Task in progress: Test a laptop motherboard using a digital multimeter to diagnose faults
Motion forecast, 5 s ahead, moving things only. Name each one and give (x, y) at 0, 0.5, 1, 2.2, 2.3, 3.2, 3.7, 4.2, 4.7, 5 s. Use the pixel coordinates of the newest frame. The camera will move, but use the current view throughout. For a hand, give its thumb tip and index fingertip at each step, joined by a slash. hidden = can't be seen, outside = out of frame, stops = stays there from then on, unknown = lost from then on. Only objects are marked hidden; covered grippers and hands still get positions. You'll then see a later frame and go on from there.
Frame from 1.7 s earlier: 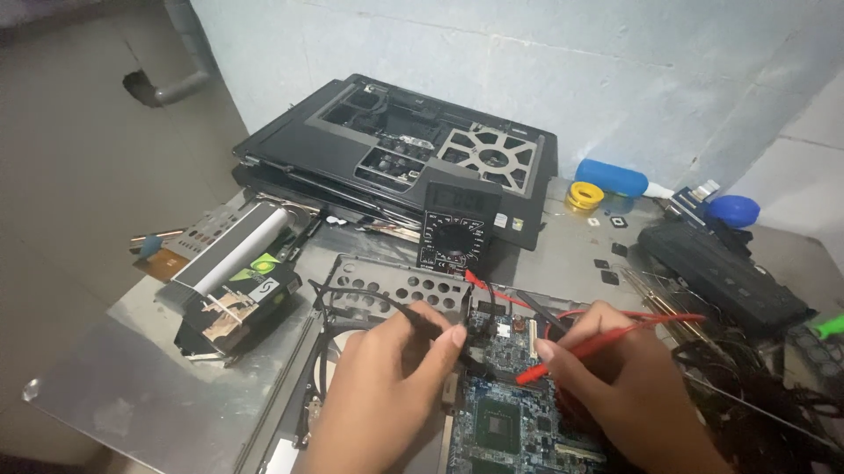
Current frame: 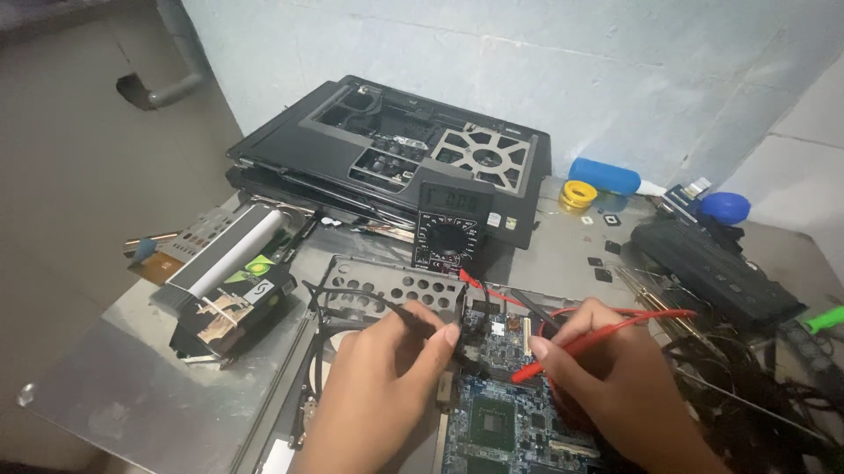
red multimeter probe: (571, 349) (573, 349) (571, 345) hidden hidden (621, 338) (571, 326) (569, 336) stops
right hand: (534, 342)/(554, 371) (534, 343)/(558, 374) (537, 342)/(563, 320) (765, 328)/(748, 316) (736, 318)/(721, 308) (649, 366)/(573, 327) (560, 315)/(568, 346) (555, 316)/(565, 352) stops

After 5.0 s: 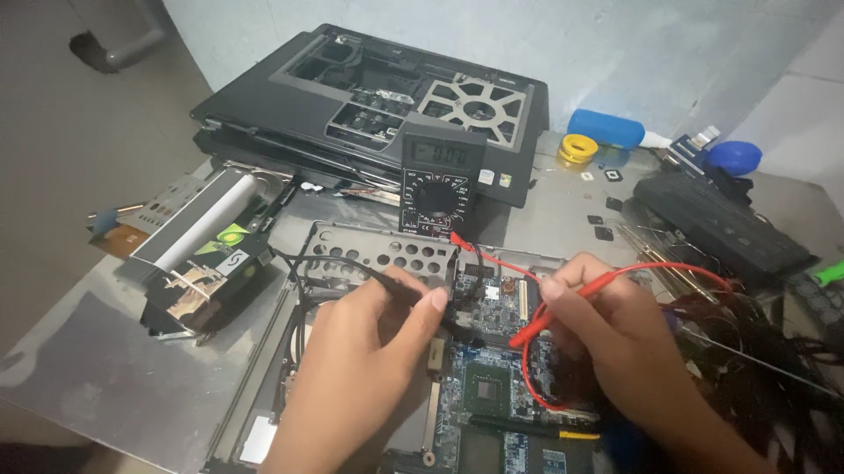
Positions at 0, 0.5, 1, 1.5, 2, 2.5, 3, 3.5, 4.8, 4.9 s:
red multimeter probe: (562, 305) (561, 308) (559, 307) (559, 312) (557, 310) (559, 312) (564, 310) (608, 282) (511, 286) (511, 286)
small brush with blue bristles: (549, 431) (549, 431) (549, 431) (549, 431) (549, 431) (549, 431) (549, 431) (549, 431) (528, 333) (530, 329)
right hand: (546, 285)/(558, 323) (542, 288)/(557, 326) (545, 290)/(563, 338) (543, 292)/(559, 332) (541, 289)/(559, 331) (544, 291)/(560, 345) (546, 285)/(568, 328) (568, 282)/(640, 261) (511, 346)/(513, 355) (524, 322)/(530, 329)

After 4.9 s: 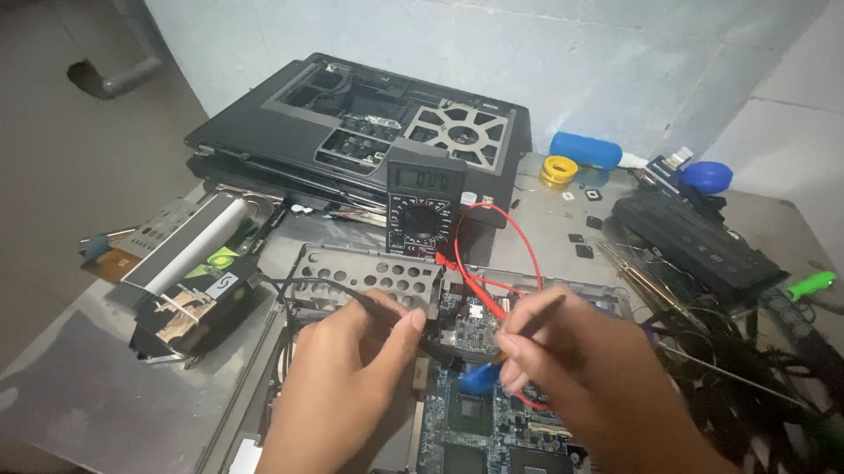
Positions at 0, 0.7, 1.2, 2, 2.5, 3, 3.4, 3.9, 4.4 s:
small brush with blue bristles: (512, 346) (482, 414) (478, 394) (495, 370) (494, 383) (503, 370) (505, 367) (515, 356) (508, 396)
right hand: (506, 339)/(513, 345) (458, 418)/(467, 420) (466, 399)/(471, 410) (484, 374)/(487, 378) (480, 382)/(487, 386) (492, 372)/(491, 384) (491, 371)/(497, 378) (507, 355)/(510, 363) (498, 383)/(494, 387)

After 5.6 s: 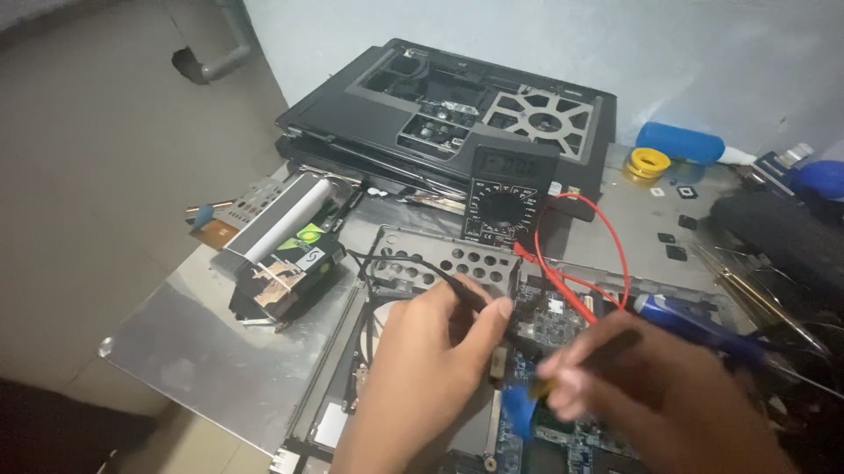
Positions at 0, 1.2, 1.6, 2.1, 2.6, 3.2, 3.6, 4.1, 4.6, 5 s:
red multimeter probe: (576, 303) (576, 303) (576, 303) (576, 303) (576, 303) (576, 303) (576, 303) (592, 310) (672, 285) (664, 320)
small brush with blue bristles: (567, 373) (572, 375) (568, 381) (583, 369) (590, 397) (629, 344) (696, 287) (635, 291) stops
left hand: (506, 303)/(499, 331) (501, 303)/(494, 327) (502, 302)/(494, 333) (501, 303)/(492, 332) (501, 303)/(500, 324) (501, 303)/(496, 323) (497, 302)/(492, 322) (496, 295)/(496, 313) stops
right hand: (555, 383)/(561, 384) (566, 371)/(568, 372) (563, 376)/(560, 377) (571, 357)/(574, 364) (569, 385)/(571, 382) (600, 330)/(613, 310) (667, 291)/(680, 242) (601, 331)/(585, 316) (625, 302)/(611, 301) (599, 327)/(616, 352)

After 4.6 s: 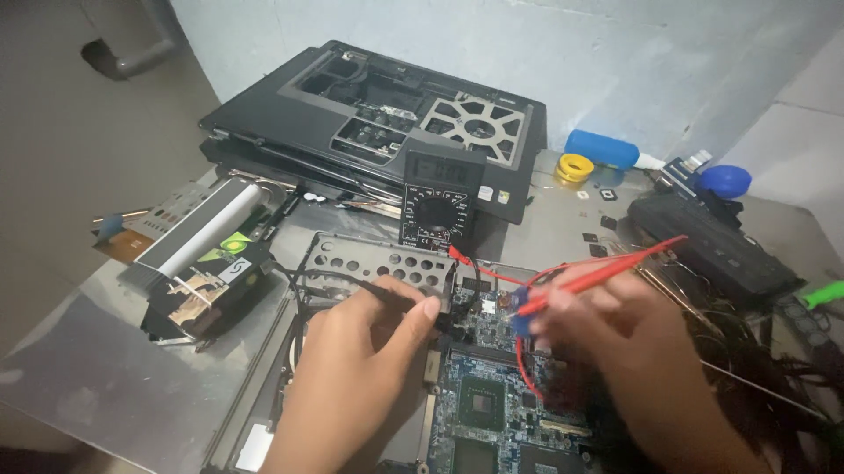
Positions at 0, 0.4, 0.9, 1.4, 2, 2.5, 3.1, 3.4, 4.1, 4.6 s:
red multimeter probe: (580, 284) (576, 317) (573, 317) (571, 321) stops
right hand: (549, 300)/(539, 301) (529, 325)/(544, 349) (527, 329)/(540, 341) (526, 330)/(541, 342) (525, 329)/(543, 343) (528, 332)/(538, 341) (524, 328)/(539, 343) (523, 328)/(542, 344) (525, 332)/(537, 341) (525, 330)/(547, 345)

